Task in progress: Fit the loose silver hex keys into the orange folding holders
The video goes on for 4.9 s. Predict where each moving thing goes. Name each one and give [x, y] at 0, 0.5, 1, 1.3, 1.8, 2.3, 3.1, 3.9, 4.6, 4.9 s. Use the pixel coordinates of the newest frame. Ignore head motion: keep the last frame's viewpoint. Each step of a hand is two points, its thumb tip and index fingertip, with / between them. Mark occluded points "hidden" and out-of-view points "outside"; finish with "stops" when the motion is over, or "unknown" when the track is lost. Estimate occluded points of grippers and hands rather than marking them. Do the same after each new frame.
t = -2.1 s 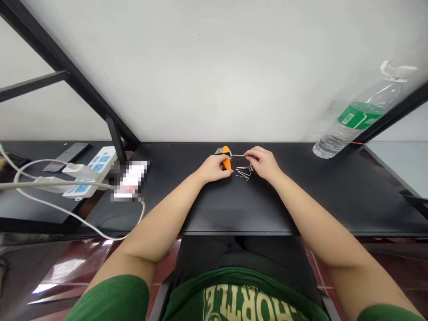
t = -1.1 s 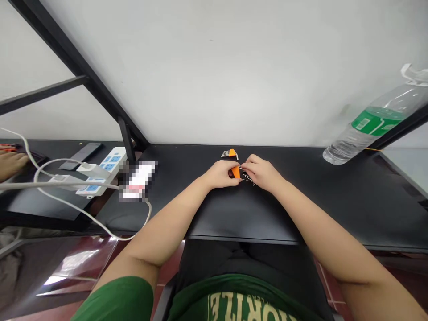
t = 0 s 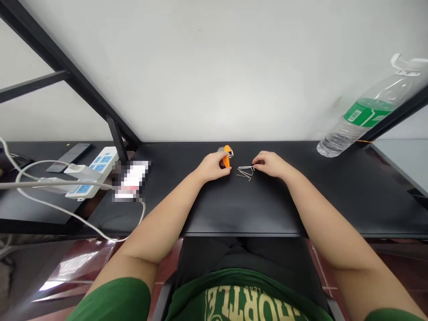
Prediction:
orange hex key holder: [226, 161] [227, 163] [229, 163] [230, 165] [233, 166] [229, 162] [230, 162] [233, 164] [231, 163] [230, 162]
silver hex key: [246, 167] [252, 165] [239, 160] [239, 161] [239, 164] hidden hidden hidden hidden hidden
silver hex key: [245, 170] [245, 170] [245, 170] [245, 170] [245, 169] [245, 168] [240, 161] [238, 165] hidden hidden
left hand: [229, 169]/[229, 161] [231, 170]/[231, 162] [233, 171]/[234, 160] [234, 173]/[235, 163] [238, 173]/[238, 167] [233, 169]/[234, 157] [235, 169]/[234, 160] [238, 170]/[235, 165] [237, 170]/[235, 163] [236, 169]/[234, 161]
right hand: [255, 166]/[254, 167] [260, 169]/[260, 167] [248, 160]/[243, 163] [249, 161]/[241, 165] [241, 164]/[238, 167] [252, 168]/[250, 169] [247, 162]/[243, 165] [241, 165]/[239, 168] [247, 165]/[244, 168] [252, 171]/[250, 172]

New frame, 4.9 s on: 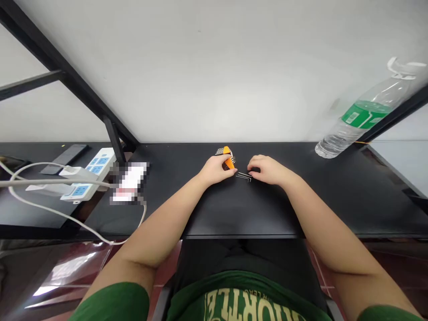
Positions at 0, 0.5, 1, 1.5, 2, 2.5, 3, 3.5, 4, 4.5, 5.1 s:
small silver hex key: [245, 174] [243, 168] [240, 169] [240, 166] [240, 167] [239, 167] [239, 167] [238, 167] hidden hidden hidden
small silver hex key: [243, 176] [243, 176] [243, 176] [243, 176] [243, 176] [243, 176] [243, 176] [243, 176] [245, 176] [243, 172] [241, 167]
right hand: [252, 173]/[249, 174] [252, 172]/[251, 174] [248, 170]/[244, 172] [249, 167]/[244, 170] [248, 166]/[245, 171] [247, 166]/[245, 171] [245, 166]/[243, 171] [241, 167]/[241, 170] [252, 177]/[251, 177] [255, 171]/[254, 172] [249, 169]/[244, 172]

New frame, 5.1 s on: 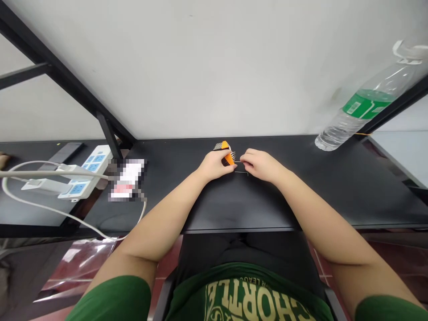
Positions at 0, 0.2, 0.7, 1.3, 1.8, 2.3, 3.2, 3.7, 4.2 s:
thin silver hex key: [241, 172] [241, 172] [241, 172] [240, 171] [239, 171] [238, 167] [238, 162] [238, 163] [238, 166]
left hand: [235, 167]/[233, 157] [235, 167]/[233, 158] [235, 168]/[234, 160] [233, 168]/[231, 163] [228, 166]/[225, 163] [230, 168]/[228, 163] [234, 171]/[233, 161] stops

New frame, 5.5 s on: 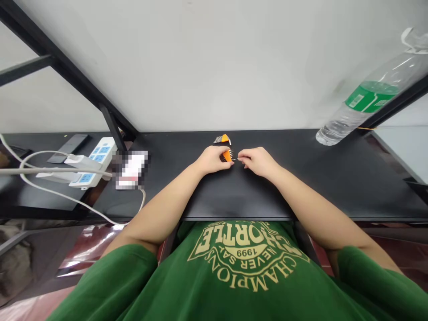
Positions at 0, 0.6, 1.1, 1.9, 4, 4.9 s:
orange hex key holder: [227, 156] [227, 159] [227, 157] [237, 156] [262, 131] [262, 131]
orange hex key holder: [225, 138] [225, 138] [225, 138] [225, 138] [225, 138] [223, 147]
large silver hex key: hidden hidden hidden hidden [229, 140] [228, 151]
left hand: [232, 164]/[229, 159] [232, 166]/[229, 161] [233, 165]/[229, 160] [237, 164]/[238, 150] [215, 126]/[214, 122] [224, 151]/[226, 146]
right hand: [242, 159]/[239, 163] [239, 161]/[237, 165] [237, 162]/[235, 164] [243, 157]/[237, 154] [242, 143]/[238, 133] [248, 141]/[245, 140]

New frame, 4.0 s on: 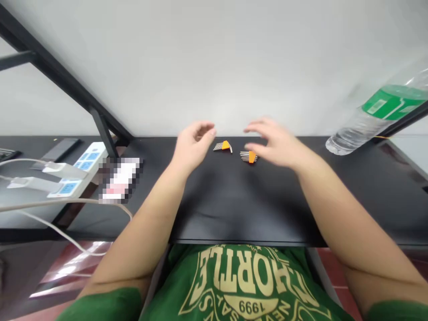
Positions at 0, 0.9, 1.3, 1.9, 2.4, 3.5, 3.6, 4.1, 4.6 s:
orange hex key holder: [225, 145] [224, 156] [227, 158] [215, 152] [229, 157] [227, 157] [227, 157] [216, 151] [220, 152]
large silver hex key: [231, 149] [230, 161] [233, 164] [234, 161] hidden [234, 172] stops
left hand: [216, 134]/[215, 128] [225, 160]/[227, 155] [229, 164]/[229, 151] [216, 158]/[220, 148] [231, 164]/[233, 150] [228, 163]/[232, 149] [228, 163]/[231, 149] [217, 157]/[220, 144] [221, 159]/[222, 144]
right hand: [246, 153]/[241, 141] [252, 149]/[248, 149] [235, 166]/[236, 165] [243, 164]/[247, 167] [238, 163]/[237, 161] [237, 159]/[230, 157] [237, 159]/[231, 158] [247, 159]/[244, 159] [238, 168]/[237, 167]

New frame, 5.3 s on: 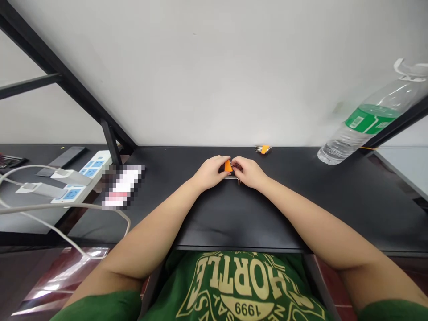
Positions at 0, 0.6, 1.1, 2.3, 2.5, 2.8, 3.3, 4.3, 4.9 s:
orange hex key holder: [228, 166] [223, 164] [228, 164] [229, 165] [230, 166] [216, 160] [220, 162] [216, 164] [218, 165]
large silver hex key: [231, 178] [231, 178] [231, 178] [231, 178] [231, 178] [231, 178] [231, 178] [230, 180] [228, 170]
left hand: [228, 172]/[232, 159] [224, 170]/[227, 157] [229, 172]/[231, 156] [230, 173]/[230, 165] [230, 173]/[230, 164] [220, 167]/[219, 157] [222, 169]/[221, 159] [216, 172]/[219, 160] [219, 172]/[219, 161]
right hand: [236, 170]/[233, 168] [240, 168]/[234, 165] [236, 161]/[234, 162] [232, 159]/[240, 166] [231, 158]/[239, 166] [240, 150]/[247, 160] [241, 160]/[247, 167] [242, 181]/[241, 181] [241, 173]/[238, 175]

